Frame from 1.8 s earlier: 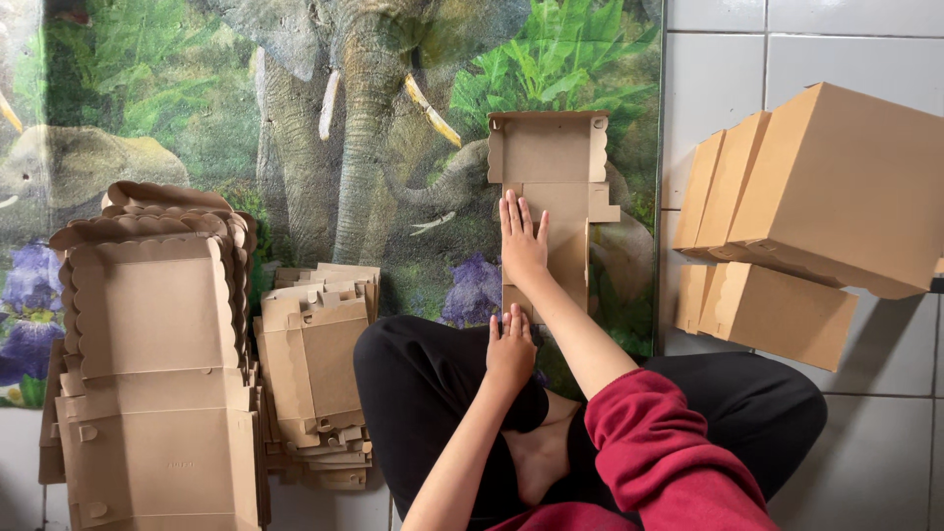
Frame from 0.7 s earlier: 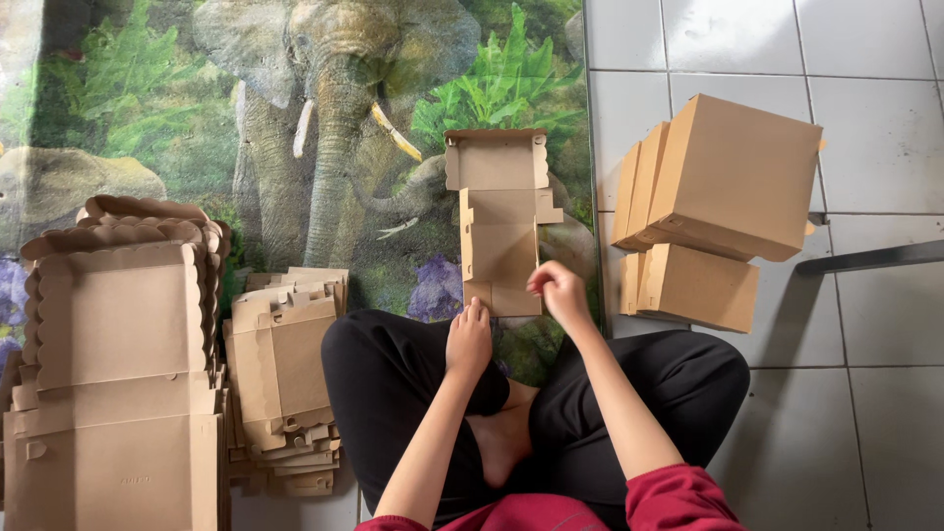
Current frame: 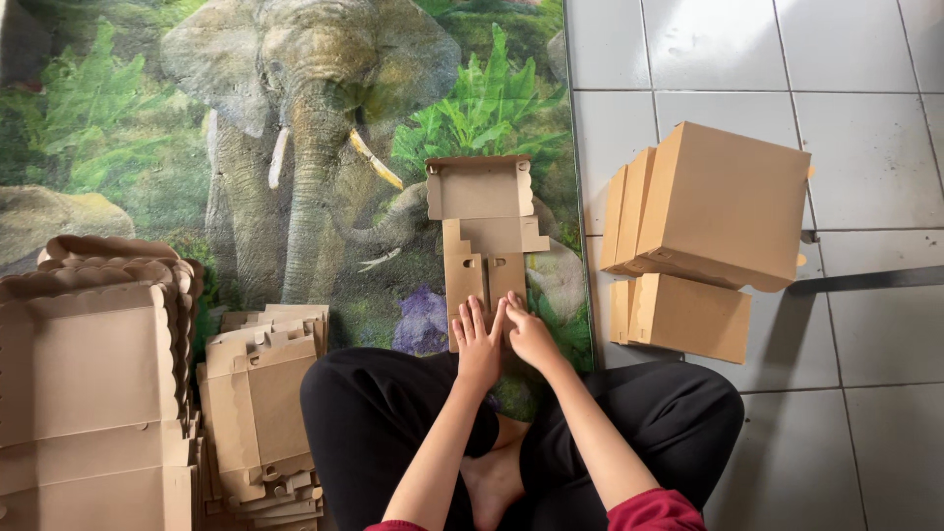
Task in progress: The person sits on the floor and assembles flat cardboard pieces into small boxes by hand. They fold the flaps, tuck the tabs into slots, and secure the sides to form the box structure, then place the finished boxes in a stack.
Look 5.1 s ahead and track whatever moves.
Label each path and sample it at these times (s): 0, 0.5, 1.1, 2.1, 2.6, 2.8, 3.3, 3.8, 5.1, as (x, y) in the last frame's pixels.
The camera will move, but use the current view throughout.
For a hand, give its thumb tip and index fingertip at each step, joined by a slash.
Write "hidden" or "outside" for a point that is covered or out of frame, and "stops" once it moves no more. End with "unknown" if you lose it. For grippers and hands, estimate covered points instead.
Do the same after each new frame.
small brown cardboard box with scalloped lid: (484, 248) (483, 245) (484, 244) (489, 256) (490, 266) (496, 267) (492, 267) (493, 259) (496, 254)
left hand: (487, 348)/(501, 301) (490, 357)/(502, 303) (493, 352)/(501, 301) (482, 367)/(495, 311) (488, 349)/(496, 322) (461, 323)/(452, 321) (460, 320)/(452, 321) (455, 322)/(456, 322) (469, 324)/(466, 328)
right hand: (518, 331)/(503, 299) (533, 268)/(524, 232) (526, 279)/(511, 236) (527, 379)/(516, 336) (526, 361)/(529, 322) (508, 355)/(510, 328) (467, 371)/(460, 332) (473, 361)/(487, 364) (478, 328)/(479, 325)

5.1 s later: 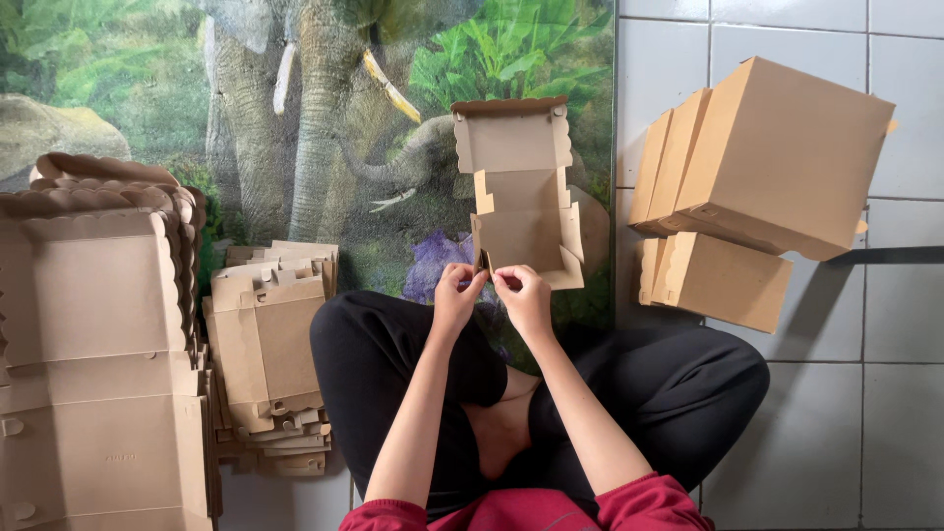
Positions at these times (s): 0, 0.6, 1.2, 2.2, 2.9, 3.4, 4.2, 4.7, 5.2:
small brown cardboard box with scalloped lid: (519, 199) (529, 220) (527, 218) (528, 211) (526, 212) (514, 210) (505, 208) stops
left hand: (485, 273)/(481, 277) (493, 295)/(488, 294) (491, 295)/(487, 294) (496, 292)/(494, 292) (478, 275)/(484, 277) (450, 273)/(453, 262) (558, 301)/(544, 291) (541, 291)/(540, 288) (535, 288)/(534, 289)
right hand: (495, 278)/(496, 274) (499, 297)/(500, 283) (502, 294)/(495, 281) (500, 292)/(498, 277) (497, 289)/(512, 288) (475, 284)/(482, 288) (557, 274)/(563, 280) (538, 281)/(537, 284) (534, 280)/(536, 283)

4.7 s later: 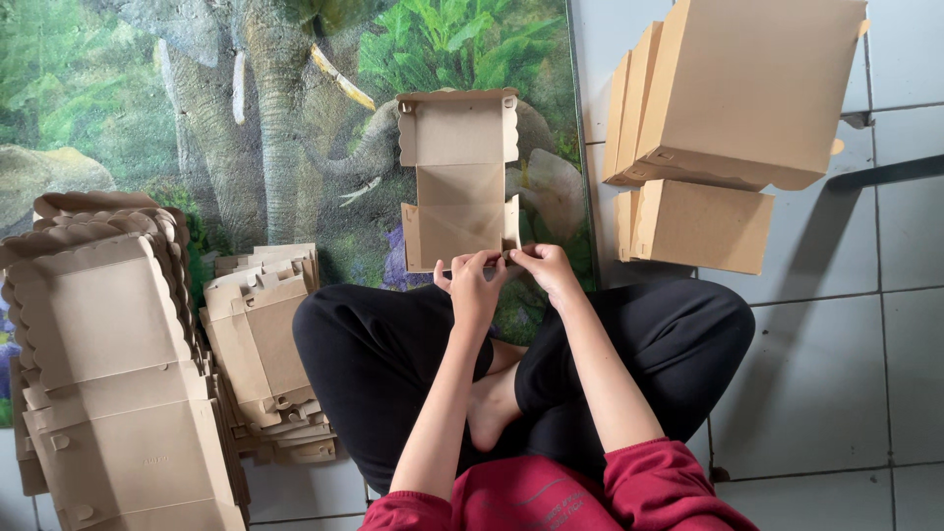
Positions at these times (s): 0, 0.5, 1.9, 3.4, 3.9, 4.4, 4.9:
left hand: (501, 262)/(501, 260) (499, 260)/(497, 262) (502, 261)/(499, 255) (514, 252)/(509, 245) (400, 226)/(400, 227) (420, 228)/(418, 231) (426, 227)/(424, 230)
right hand: (508, 252)/(510, 256) (507, 252)/(511, 255) (507, 251)/(512, 253) (530, 265)/(541, 266) (531, 268)/(543, 281) (504, 251)/(529, 258) (419, 186)/(430, 187)

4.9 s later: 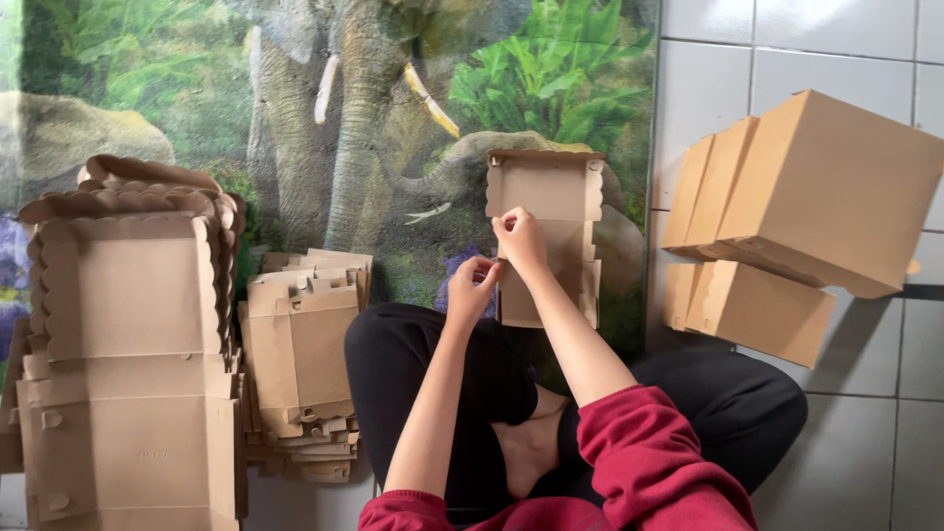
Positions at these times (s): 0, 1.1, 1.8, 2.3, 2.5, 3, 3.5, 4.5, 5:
small brown cardboard box with scalloped lid: (546, 236) (547, 256) stops
left hand: (501, 264)/(496, 265) (493, 266)/(495, 264) (499, 271)/(495, 272) (493, 272)/(494, 274) (488, 268)/(489, 271) (479, 263)/(484, 265) (475, 258)/(481, 274) (597, 263)/(593, 259) (594, 274)/(592, 273)
right hand: (495, 221)/(503, 223) (511, 270)/(513, 262) (502, 268)/(503, 265) (497, 272)/(498, 270) (506, 263)/(515, 270) (500, 272)/(508, 277) (590, 263)/(602, 272) (602, 266)/(605, 265) (589, 263)/(588, 267)

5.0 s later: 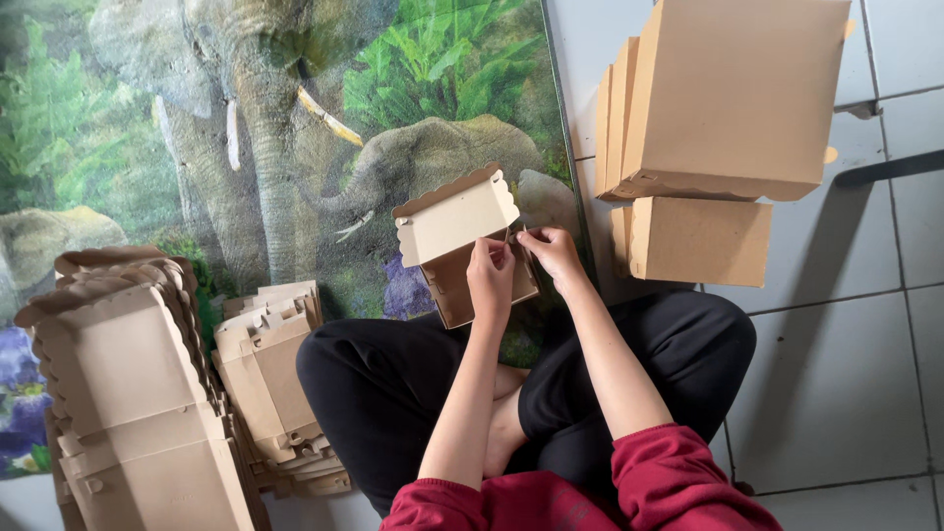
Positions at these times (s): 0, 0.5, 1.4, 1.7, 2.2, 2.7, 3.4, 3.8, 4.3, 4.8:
left hand: (505, 249)/(501, 249) (507, 252)/(503, 254) (505, 243)/(501, 246) (507, 244)/(505, 244) (511, 248)/(507, 246) (501, 252)/(501, 251) (506, 243)/(500, 247) (500, 246)/(497, 251) (487, 265)/(487, 257) (460, 304)/(432, 283)

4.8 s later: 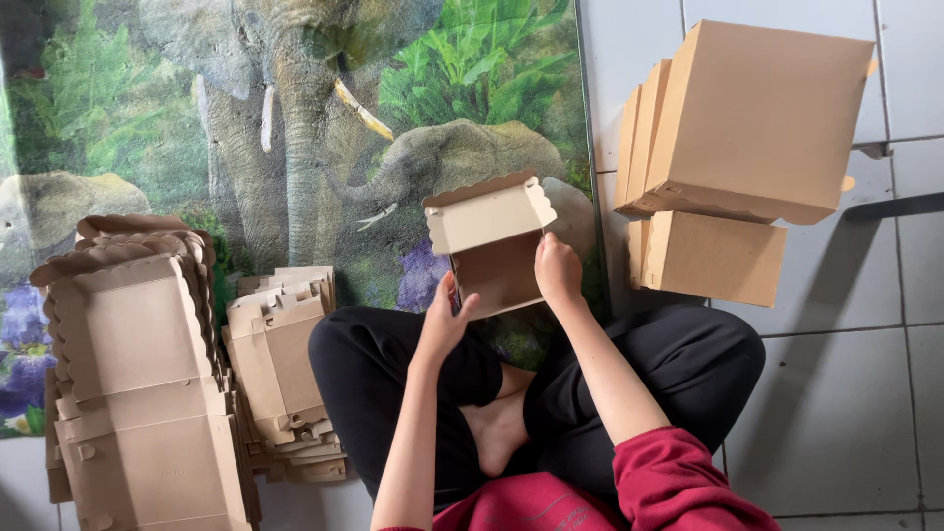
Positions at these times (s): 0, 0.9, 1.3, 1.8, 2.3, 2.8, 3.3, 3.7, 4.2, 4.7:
small brown cardboard box with scalloped lid: (493, 243) (498, 215) (488, 257) (495, 256) (494, 263) (520, 276) (528, 272) (524, 273) (517, 278) (518, 282)
left hand: (477, 294)/(450, 272) (438, 271)/(440, 254) (416, 277)/(429, 265) (437, 278)/(434, 277) (440, 294)/(435, 296) (499, 340)/(487, 337) (494, 337)/(495, 331) (487, 332)/(484, 334) stops
right hand: (542, 243)/(542, 251) (554, 221)/(563, 205) (558, 253)/(535, 241) (577, 300)/(563, 278) (515, 343)/(499, 336) (512, 330)/(524, 316) (512, 330)/(519, 318) (512, 328)/(521, 326) (503, 322)/(504, 315) (502, 329)/(502, 325)

